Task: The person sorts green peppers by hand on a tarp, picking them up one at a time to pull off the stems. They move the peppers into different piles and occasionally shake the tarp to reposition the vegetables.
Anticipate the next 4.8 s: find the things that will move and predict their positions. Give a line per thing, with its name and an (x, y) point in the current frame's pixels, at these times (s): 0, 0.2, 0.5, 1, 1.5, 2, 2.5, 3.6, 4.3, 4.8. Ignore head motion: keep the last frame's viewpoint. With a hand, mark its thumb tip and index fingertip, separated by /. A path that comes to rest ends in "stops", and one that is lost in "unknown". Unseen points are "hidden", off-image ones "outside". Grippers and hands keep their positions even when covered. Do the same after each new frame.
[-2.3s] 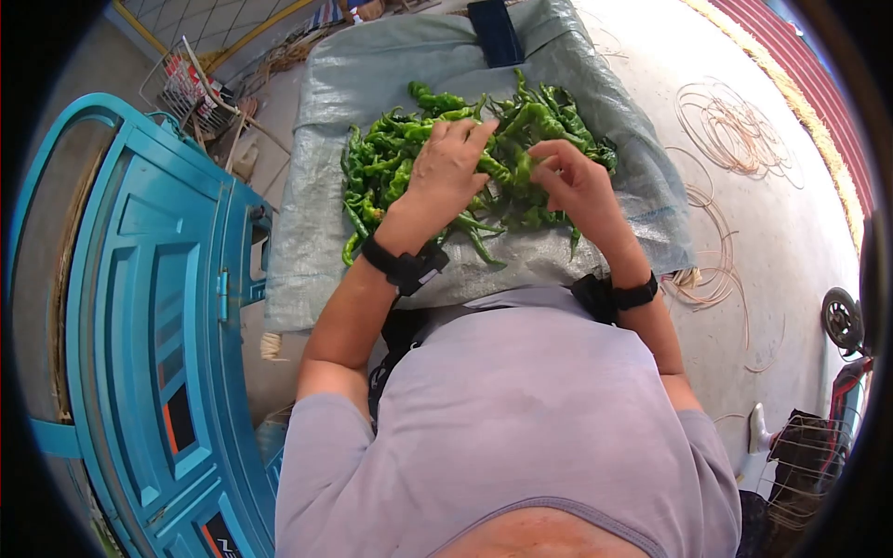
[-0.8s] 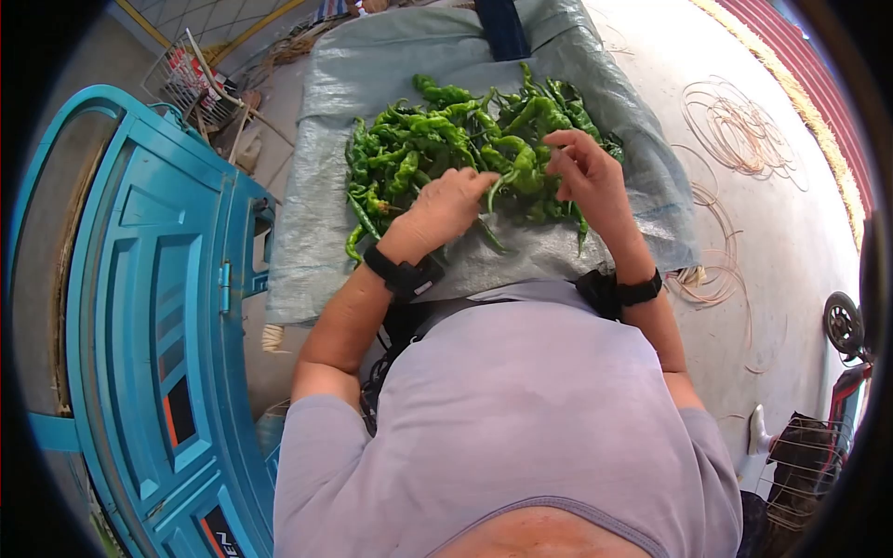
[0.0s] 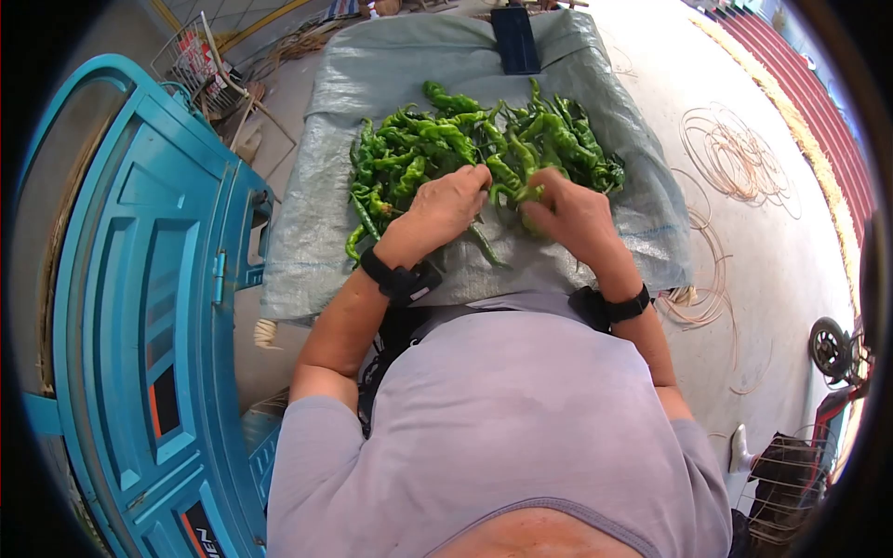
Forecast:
light green curved pepper: (532, 191) (570, 147) (596, 136) (591, 148) (602, 161) stops
small green pepper: hidden hidden hidden hidden hidden (490, 135) (499, 105) hidden hidden hidden
long wrinkled green pepper: hidden hidden hidden hidden hidden hidden hidden (494, 137) (523, 111) (560, 129)
left hand: (482, 194)/(485, 184) (477, 161)/(483, 152) (490, 147)/(500, 129) (481, 169)/(496, 151) (459, 172)/(475, 164) (473, 164)/(488, 158) (511, 117)/(510, 111) (484, 184)/(494, 151) (515, 135)/(524, 109) (507, 132)/(512, 114)
right hand: (536, 204)/(538, 182) (580, 153)/(582, 143) (604, 145)/(606, 138) (605, 158)/(600, 145) (554, 199)/(545, 196) (549, 200)/(543, 190) (538, 203)/(539, 186) (550, 200)/(548, 190) (558, 195)/(554, 185) (567, 195)/(564, 185)

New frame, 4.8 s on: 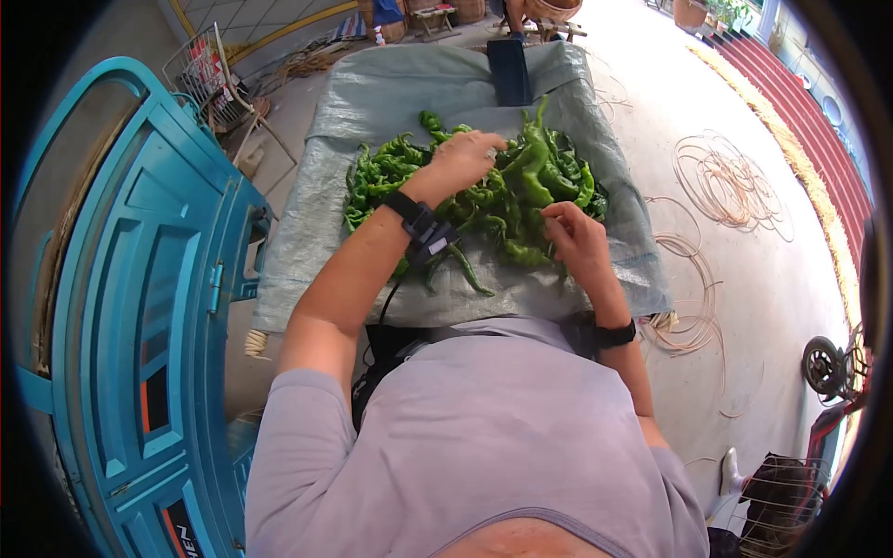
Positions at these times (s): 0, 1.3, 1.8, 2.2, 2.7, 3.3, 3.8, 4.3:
stubby wrinkled green pepper: hidden (467, 134) (463, 138) (451, 128) (499, 121) stops
slender hooked green pepper: hidden hidden hidden hidden (493, 139) (484, 126) (514, 142) (496, 144)
left hand: (494, 163)/(500, 145) (469, 144)/(469, 123) (449, 146)/(452, 131) (438, 116)/(441, 112) (459, 148)/(467, 142) (466, 123)/(478, 106) (498, 137)/(505, 112) (459, 210)/(456, 184)

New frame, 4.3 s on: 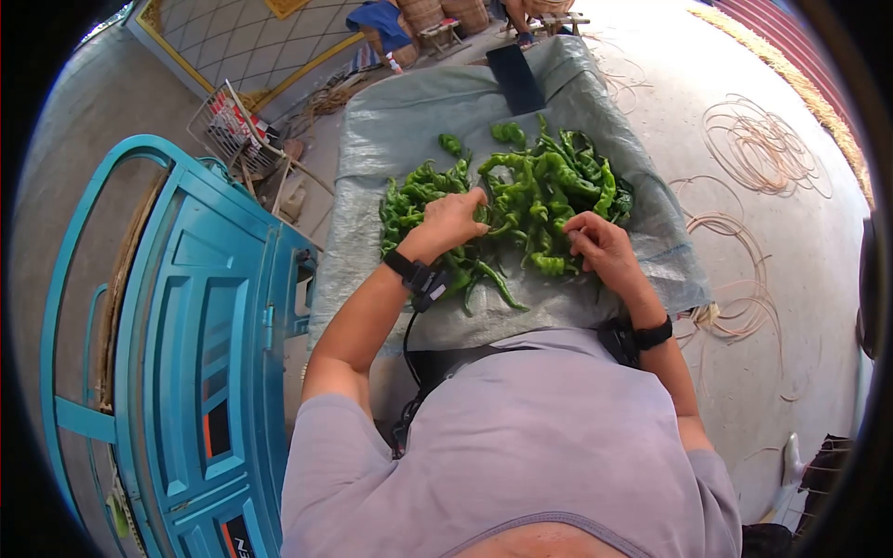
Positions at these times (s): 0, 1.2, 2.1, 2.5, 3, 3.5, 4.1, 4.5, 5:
long straight green pepper: hidden hidden (412, 145) (492, 192) (521, 210) hidden hidden hidden hidden
left hand: (485, 230)/(479, 204) (468, 227)/(487, 202) (438, 185)/(451, 173) (476, 199)/(490, 180) (489, 211)/(510, 191) (515, 186)/(531, 169) (514, 183)/(534, 164) (489, 231)/(504, 203) (462, 276)/(483, 252)

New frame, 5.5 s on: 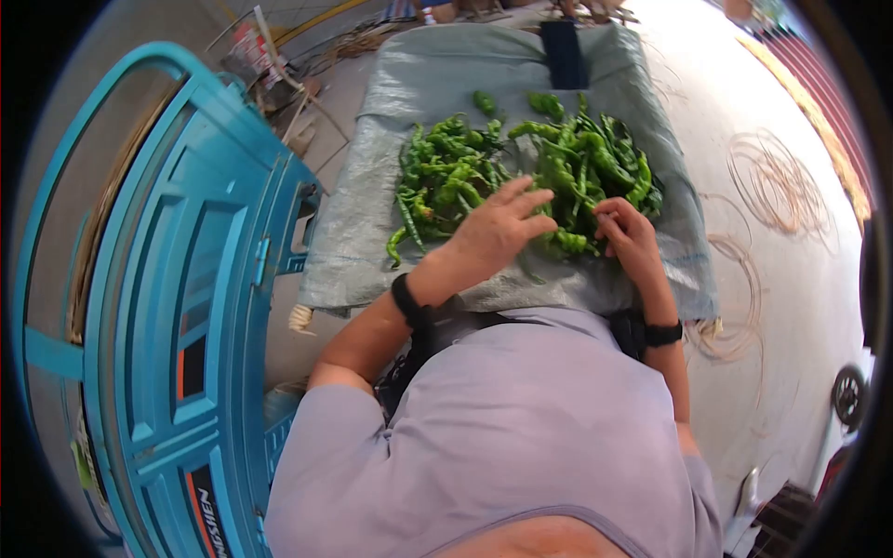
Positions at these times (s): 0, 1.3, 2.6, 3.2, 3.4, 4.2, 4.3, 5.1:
plump pale green pepper: hidden hidden (475, 164) (480, 156) (518, 161) (499, 180) (517, 195) (574, 146)
left hand: (524, 227)/(547, 221) (541, 228)/(549, 206) (469, 215)/(482, 184) (473, 167)/(467, 137) (504, 171)/(506, 143) (485, 114)/(490, 104) (508, 131)/(515, 124) (484, 155)/(478, 122)
right hand: (600, 215)/(595, 211) (566, 215)/(562, 197) (603, 210)/(598, 189) (596, 190)/(593, 172) (546, 197)/(550, 175) (597, 173)/(595, 164) (587, 180)/(585, 167) (609, 168)/(600, 152)

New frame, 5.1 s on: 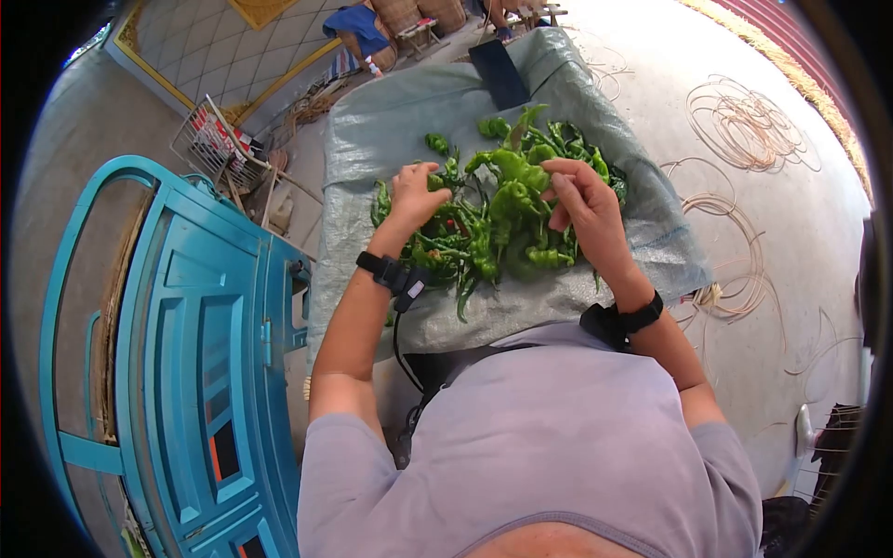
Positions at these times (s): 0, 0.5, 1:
left hand: (445, 196)/(433, 166) (455, 202)/(455, 169) (462, 186)/(452, 159)
right hand: (556, 179)/(545, 166) (554, 201)/(548, 186) (554, 217)/(542, 210)

